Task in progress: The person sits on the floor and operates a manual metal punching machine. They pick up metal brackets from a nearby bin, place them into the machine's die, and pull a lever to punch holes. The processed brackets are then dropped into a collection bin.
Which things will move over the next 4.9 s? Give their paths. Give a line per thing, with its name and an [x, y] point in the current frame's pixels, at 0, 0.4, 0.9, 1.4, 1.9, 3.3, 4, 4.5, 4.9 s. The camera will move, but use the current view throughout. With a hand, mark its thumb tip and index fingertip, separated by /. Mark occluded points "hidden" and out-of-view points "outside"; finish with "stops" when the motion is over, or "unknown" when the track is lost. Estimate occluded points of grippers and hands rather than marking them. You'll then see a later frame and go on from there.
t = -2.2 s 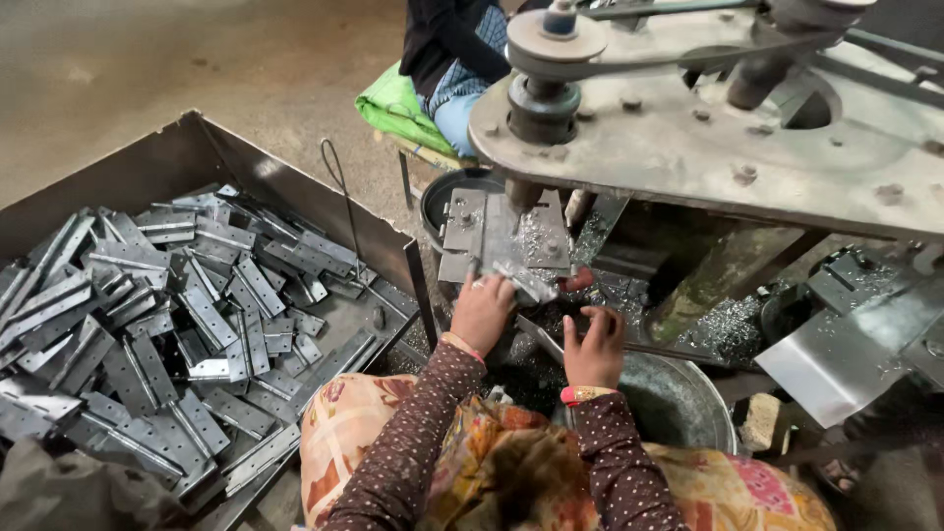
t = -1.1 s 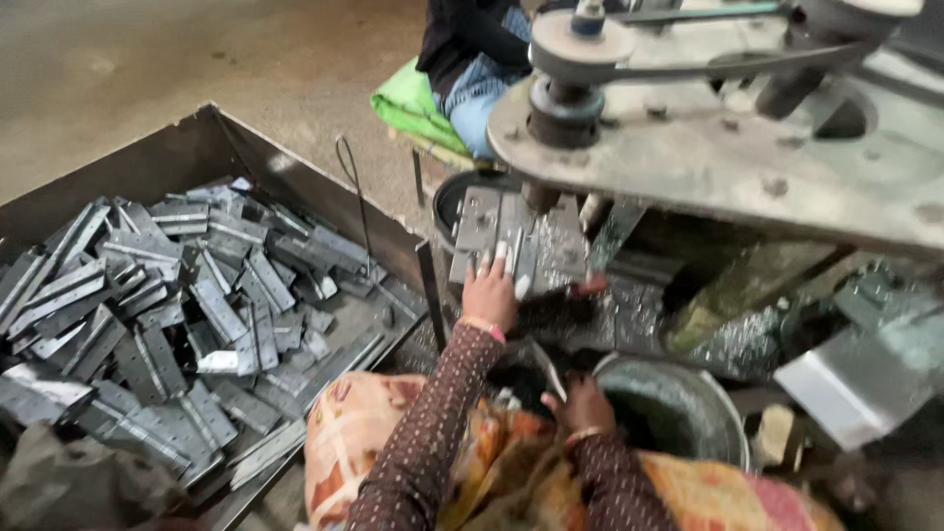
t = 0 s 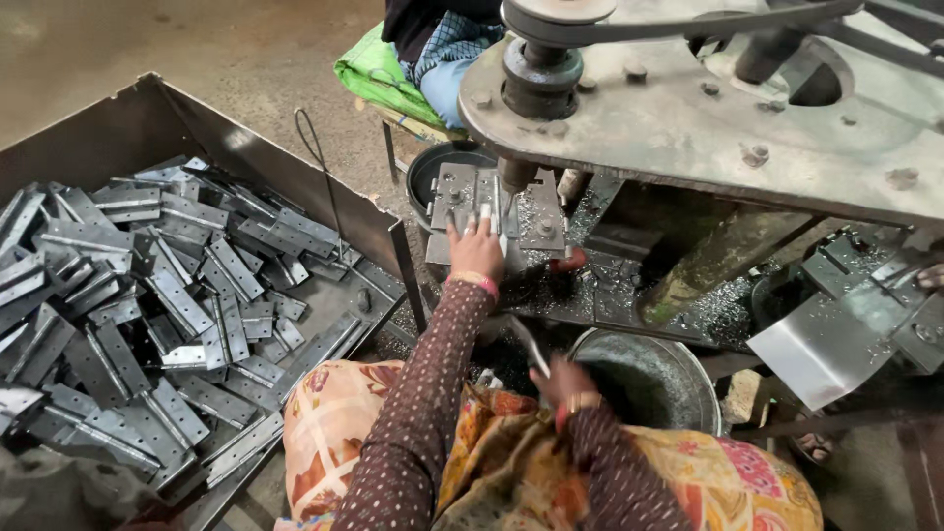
metal machine lever: [529, 347] [531, 328] [553, 350] [571, 321] [572, 332] [547, 328] [548, 329] [546, 334] [547, 353]
steel hinge bracket: hidden hidden hidden [217, 404] [218, 387] [507, 232] [505, 225] stops
left hand: [493, 243]/[493, 246] [488, 251]/[486, 254] [486, 270]/[489, 243] [242, 396]/[186, 400] [232, 391]/[196, 394] [519, 274]/[506, 266] [513, 250]/[505, 246] [510, 259]/[505, 258] [511, 262]/[506, 263]
right hand: [529, 371]/[550, 372] [534, 353]/[556, 350] [547, 373]/[571, 375] [570, 349]/[599, 339] [567, 355]/[587, 349] [554, 359]/[576, 349] [554, 360]/[575, 360] [553, 364]/[577, 360] [552, 378]/[573, 375]

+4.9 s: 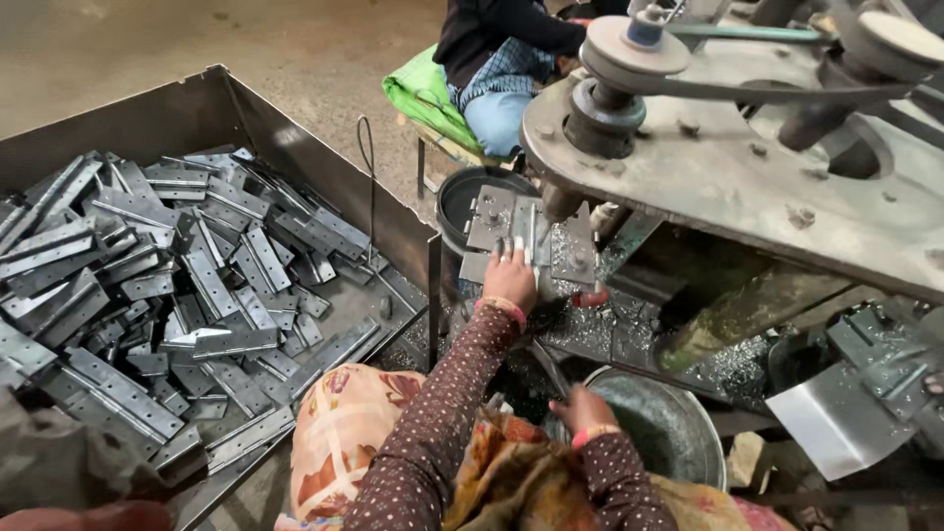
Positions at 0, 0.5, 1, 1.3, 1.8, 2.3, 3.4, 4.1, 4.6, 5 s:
metal machine lever: [550, 372] [554, 363] [569, 353] [560, 350] [564, 355] [545, 366] [545, 371] [557, 359] [577, 351] [586, 338]
steel hinge bracket: [531, 236] [531, 203] [548, 290] [530, 240] [533, 269] [528, 254] [528, 227] [530, 216] hidden hidden
left hand: [527, 277]/[522, 278] [526, 242]/[520, 243] [537, 311]/[534, 296] [522, 264]/[520, 255] [538, 296]/[524, 277] [515, 288]/[516, 273] [524, 279]/[519, 278] [523, 262]/[526, 251] [540, 346]/[546, 308] [546, 310]/[548, 279]
right hand: [552, 398]/[573, 397] [554, 394]/[575, 399] [585, 337]/[608, 339] [584, 337]/[608, 337] [576, 343]/[596, 343] [547, 389]/[567, 383] [546, 397]/[564, 403] [560, 391]/[579, 395] [573, 370]/[593, 366] [582, 374]/[600, 340]

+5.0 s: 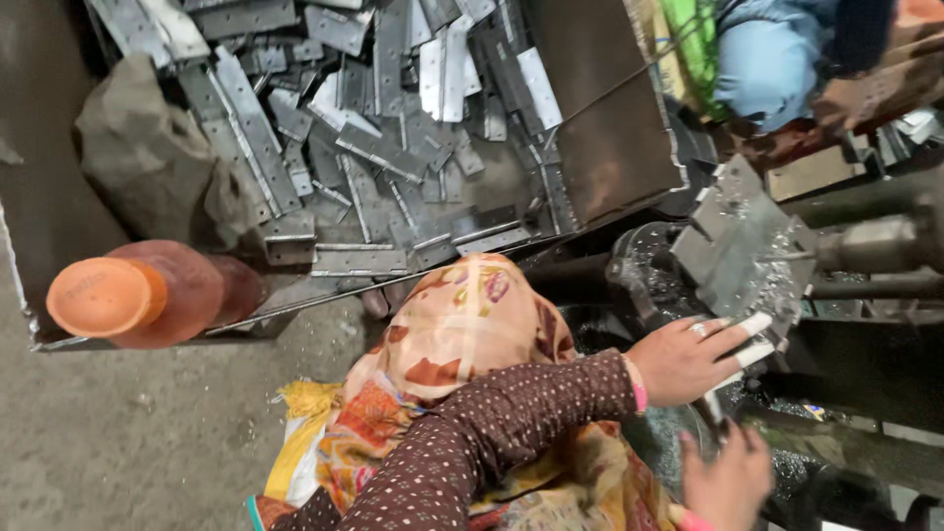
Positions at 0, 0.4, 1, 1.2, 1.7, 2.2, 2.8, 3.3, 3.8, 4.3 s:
metal machine lever: [712, 406] [741, 429] [741, 429] [741, 429] [741, 429] [741, 429] [741, 429] [741, 429] [644, 400] [681, 381]
steel hinge bracket: hidden hidden hidden hidden hidden hidden [733, 266] [749, 334] [755, 308] [750, 295]
left hand: [726, 375]/[759, 348] [735, 342]/[760, 313] [735, 350]/[761, 317] [737, 357]/[766, 325] [586, 201]/[581, 201] [443, 247]/[439, 229] [704, 273]/[721, 230] [736, 377]/[710, 347] [737, 338]/[722, 323] [732, 319]/[717, 310]
right hand: [686, 437]/[733, 421] [717, 476]/[766, 457] [702, 488]/[746, 467] [676, 482]/[716, 462] [624, 458]/[658, 443] [620, 467]/[644, 443] outside/[701, 511] outside [624, 432]/[645, 423] [670, 417]/[686, 421]

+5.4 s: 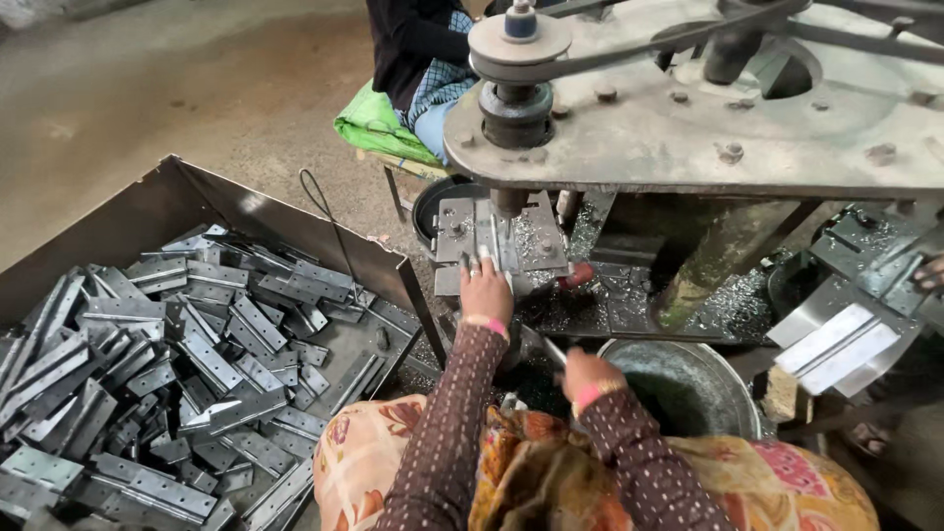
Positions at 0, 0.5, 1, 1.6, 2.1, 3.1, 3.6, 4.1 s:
steel hinge bracket: [496, 245] [493, 238] [494, 222] [488, 218] [514, 289] [503, 276] [498, 255] [496, 251]
left hand: [501, 280]/[495, 276] [499, 279]/[496, 279] [501, 277]/[498, 276] [487, 260]/[487, 263] [509, 325]/[504, 305] [516, 297]/[497, 284] [503, 278]/[495, 273] [499, 290]/[494, 286]
right hand: [565, 378]/[575, 372] [556, 384]/[573, 378] [558, 388]/[576, 394] [555, 387]/[574, 391] [563, 320]/[582, 314] [549, 334]/[568, 339] [555, 382]/[574, 370] [558, 390]/[573, 393]

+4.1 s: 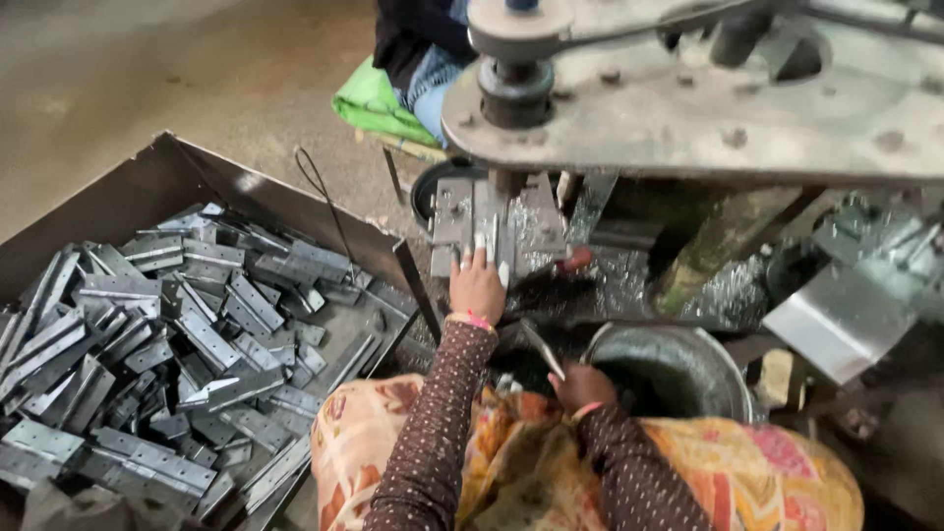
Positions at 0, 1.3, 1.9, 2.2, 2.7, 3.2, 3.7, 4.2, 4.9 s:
metal machine lever: [543, 351] [543, 351] [539, 360] [538, 343] [537, 339] [545, 345] [554, 344] [561, 337] [544, 346]
steel hinge bracket: [493, 240] [492, 228] [489, 225] [489, 220] [486, 219] [489, 215] hidden hidden hidden
steel hinge bracket: [246, 388] [246, 388] [246, 388] [246, 388] [246, 388] [246, 388] [246, 388] [227, 391] [323, 315]
left hand: [495, 279]/[489, 275] [491, 276]/[489, 275] [494, 269]/[490, 267] [487, 255]/[484, 255] [483, 254]/[482, 256] [488, 260]/[488, 249] [418, 320]/[400, 290] [243, 394]/[247, 369] [333, 334]/[339, 316]
right hand: [551, 379]/[566, 382] [549, 380]/[564, 379] [544, 386]/[561, 390] [540, 363]/[563, 365] [540, 362]/[560, 362] [549, 368]/[570, 367] [565, 349]/[573, 349] [587, 346]/[594, 353] [567, 355]/[572, 352]

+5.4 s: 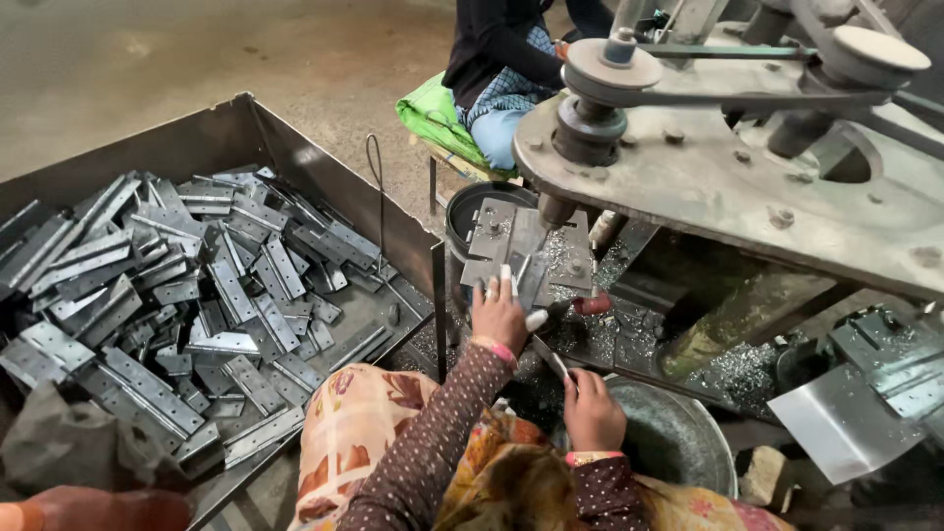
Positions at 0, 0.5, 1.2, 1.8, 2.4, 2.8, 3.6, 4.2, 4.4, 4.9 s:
metal machine lever: [550, 358] [545, 382] [542, 396] [544, 389] [552, 366] [547, 378] [564, 354] [558, 350] [560, 353] [547, 385]
steel hinge bracket: [522, 280] [522, 267] [521, 261] [526, 240] [529, 216] [532, 227] [548, 299] [520, 263] [515, 264] [528, 265]
left hand: [531, 309]/[510, 291] [519, 290]/[514, 289] [520, 294]/[516, 292] [527, 281]/[523, 280] [524, 264]/[521, 263] [522, 261]/[518, 262] [528, 318]/[529, 303] [518, 277]/[508, 254] [510, 284]/[496, 260] [520, 294]/[516, 281]
right hand: [567, 379]/[576, 371] [547, 403]/[562, 409] [543, 419]/[558, 442] [546, 413]/[559, 423] [554, 389]/[574, 398] [548, 405]/[566, 417] [578, 337]/[598, 338] [576, 338]/[590, 346] [573, 340]/[587, 349] [546, 409]/[566, 419]

